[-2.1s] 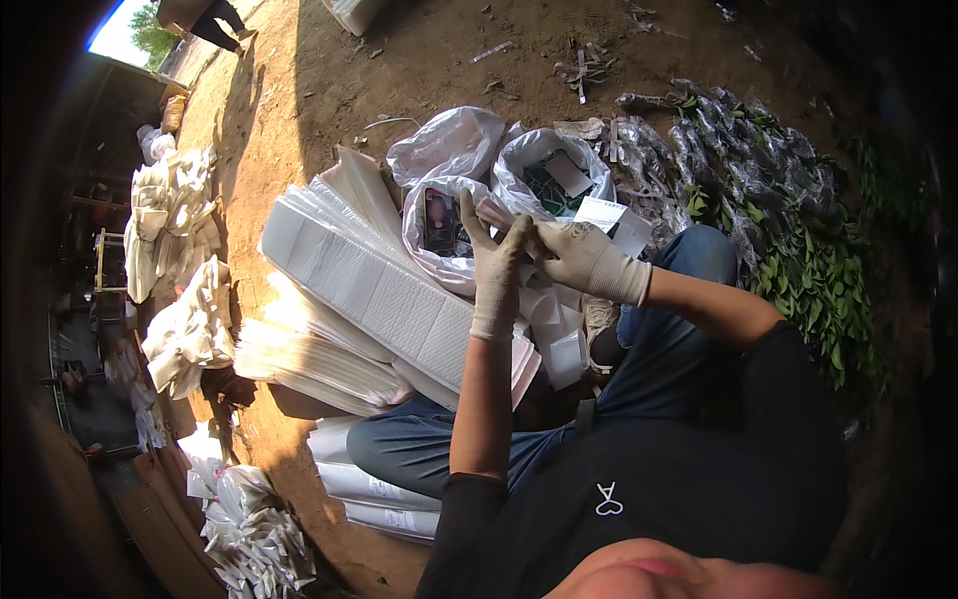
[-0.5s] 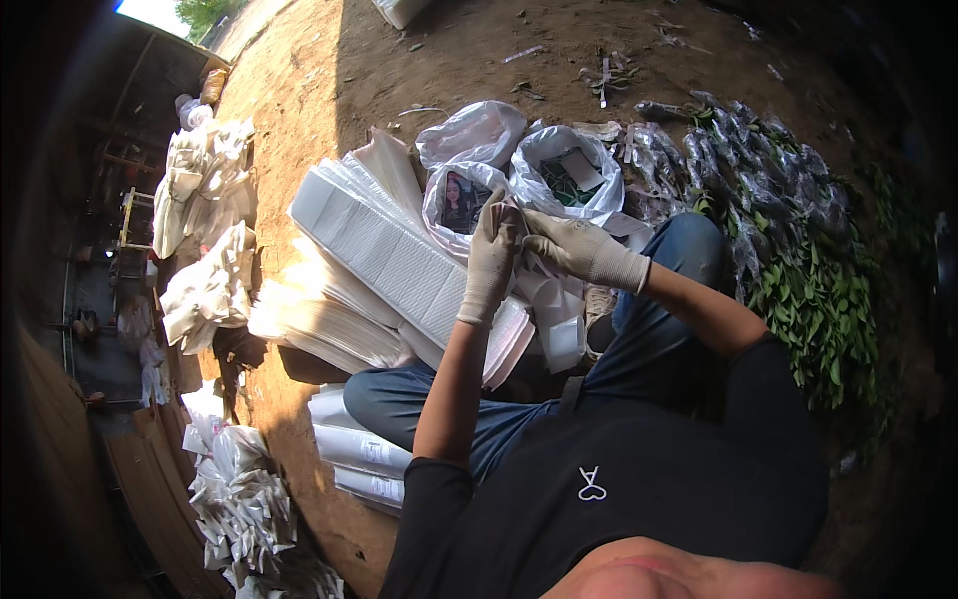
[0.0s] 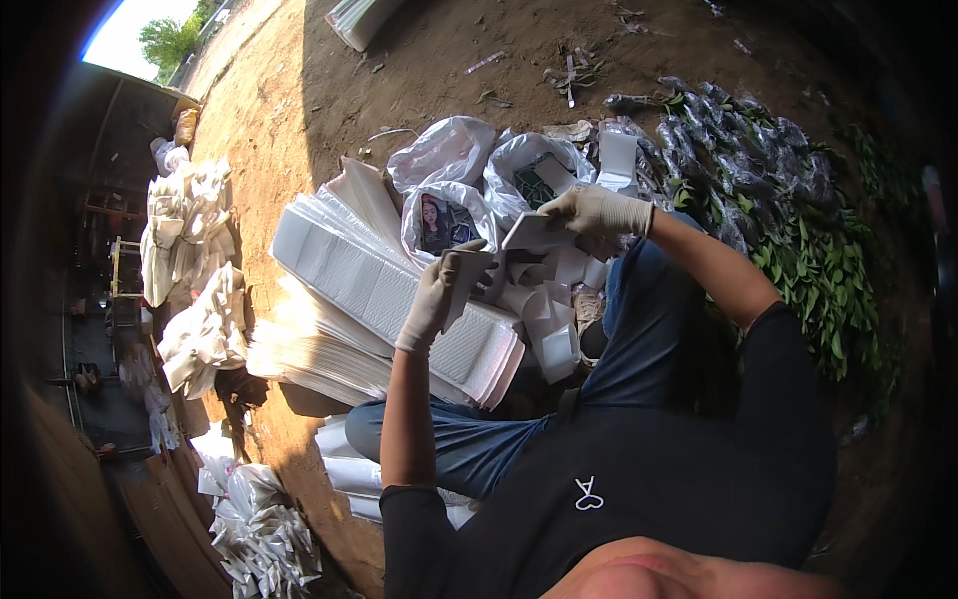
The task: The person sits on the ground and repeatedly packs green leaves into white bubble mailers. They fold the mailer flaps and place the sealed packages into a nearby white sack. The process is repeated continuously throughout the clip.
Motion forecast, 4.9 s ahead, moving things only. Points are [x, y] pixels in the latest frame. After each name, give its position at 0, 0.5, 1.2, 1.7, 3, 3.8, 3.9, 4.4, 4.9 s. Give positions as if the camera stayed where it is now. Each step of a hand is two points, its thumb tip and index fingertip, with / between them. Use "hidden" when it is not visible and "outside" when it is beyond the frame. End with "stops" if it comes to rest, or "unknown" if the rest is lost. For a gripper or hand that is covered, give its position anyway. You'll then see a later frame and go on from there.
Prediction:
folded strip of white shipping labels: [501, 255] [496, 232] [558, 206] [558, 206] [558, 206] [561, 210] [558, 213] [558, 204] [558, 204]
left hand: [460, 256]/[482, 240] [464, 211]/[489, 210] [493, 384]/[467, 351] [479, 386]/[474, 345] [470, 354]/[479, 327] [444, 353]/[448, 332] [444, 356]/[449, 335] [444, 359]/[445, 333] [444, 348]/[444, 327]
right hand: [558, 227]/[537, 223] [511, 227]/[507, 229] [545, 173]/[542, 170] [551, 172]/[552, 163] [477, 346]/[476, 341] [598, 249]/[590, 208] [580, 245]/[590, 217] [643, 227]/[665, 202] [717, 232]/[725, 215]

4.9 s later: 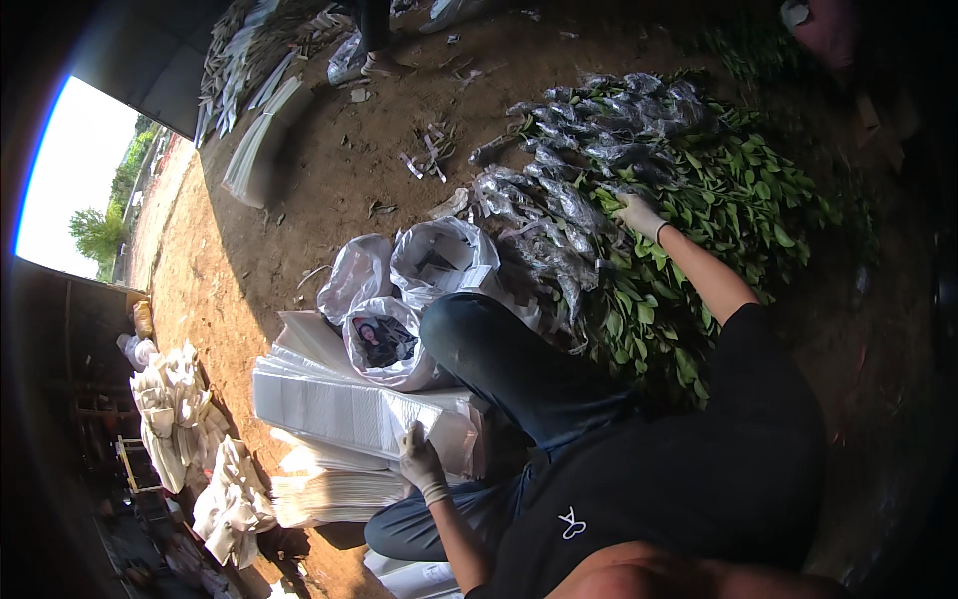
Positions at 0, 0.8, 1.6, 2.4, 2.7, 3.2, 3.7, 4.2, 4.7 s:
leafy seedling with plastic-wrapped roots: [606, 202] [648, 219] [519, 398] [439, 434] [466, 411] hidden hidden hidden hidden
left hand: [424, 441]/[415, 423] [409, 433]/[402, 416] [379, 414]/[372, 402] [411, 407]/[403, 396] [429, 419]/[421, 407] [461, 453]/[449, 435] [563, 470]/[562, 462] [573, 474]/[575, 470] [580, 469]/[584, 457]
right hand: [613, 217]/[615, 197] [694, 258]/[693, 237] [655, 360]/[641, 334] [429, 434]/[420, 424] [457, 416]/[446, 408] [510, 445]/[496, 448] [548, 446]/[531, 448] [584, 454]/[568, 442] [601, 458]/[597, 452]

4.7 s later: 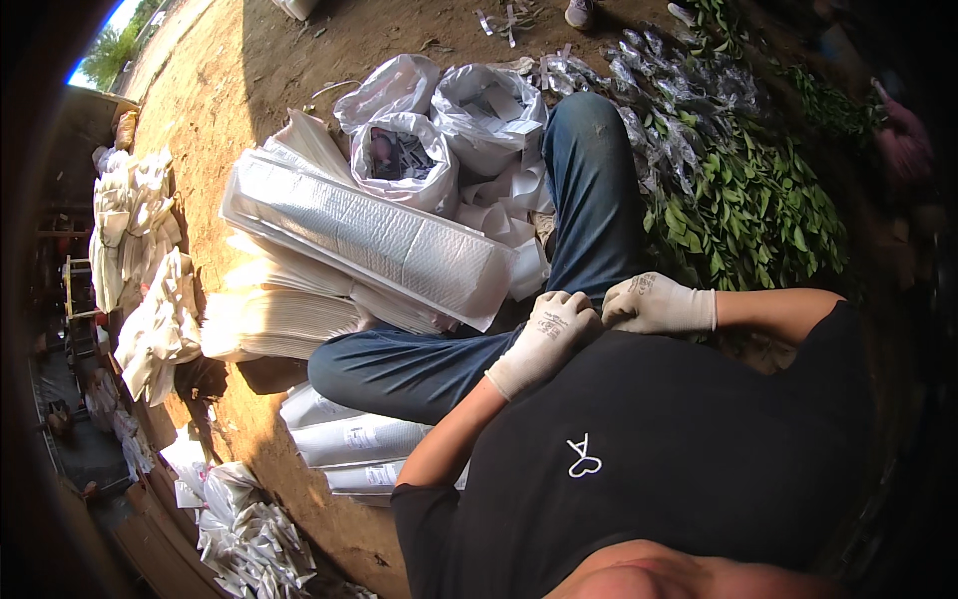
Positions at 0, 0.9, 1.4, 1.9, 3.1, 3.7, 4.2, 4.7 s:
long white bubble mailer: [367, 240] [367, 240] [367, 240] [367, 240] [353, 232] [340, 236] [354, 243] [367, 236]
left hand: [588, 337]/[594, 325] [589, 313]/[581, 299] [581, 309]/[578, 304] [583, 313]/[579, 306] [440, 314]/[444, 288] [433, 298]/[429, 286] [431, 344]/[434, 327] [435, 315]/[414, 315]
right hand: [614, 330]/[609, 324] [597, 323]/[599, 293] [599, 319]/[585, 300] [594, 312]/[590, 306] [459, 245]/[462, 250] [435, 309]/[430, 294] [505, 268]/[468, 261] [451, 252]/[458, 252]

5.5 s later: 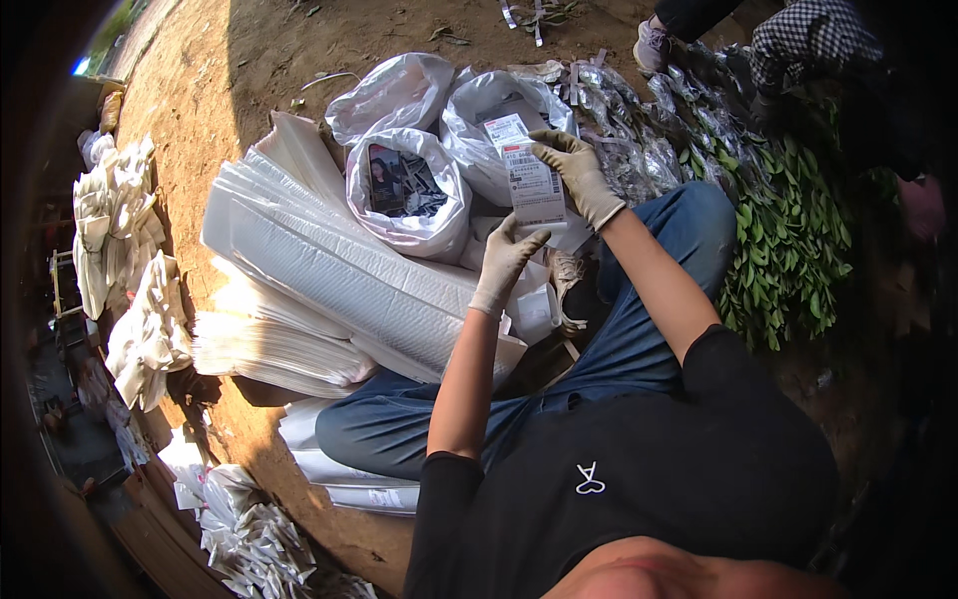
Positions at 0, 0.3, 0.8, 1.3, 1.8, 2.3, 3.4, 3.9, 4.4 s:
folded strip of white shipping labels: [513, 147] [513, 143] [535, 163] stops
long white bubble mailer: [359, 277] [359, 277] [351, 275] [345, 274] [364, 356] [385, 460] [324, 437] stops
single printed shipping label: [534, 187] [534, 198] [420, 160] [346, 284] [303, 376] [368, 468] hidden hidden hidden
long white bubble mailer: hidden hidden hidden hidden [350, 277] [350, 277] [350, 277] [335, 266] [332, 271]
left hand: [542, 233]/[526, 215] [545, 242]/[549, 231] [473, 304]/[416, 294] [479, 309]/[428, 298] [393, 378]/[349, 396] [412, 480]/[394, 498] [451, 340]/[446, 301] [449, 328]/[445, 309] [431, 318]/[426, 291]
right hand: [533, 150]/[530, 137] [547, 230]/[541, 212] [441, 206]/[441, 192] [381, 334]/[366, 328] [282, 366]/[280, 357] [418, 282]/[410, 276] [513, 108]/[515, 103] [440, 193]/[445, 189] [464, 332]/[468, 322]

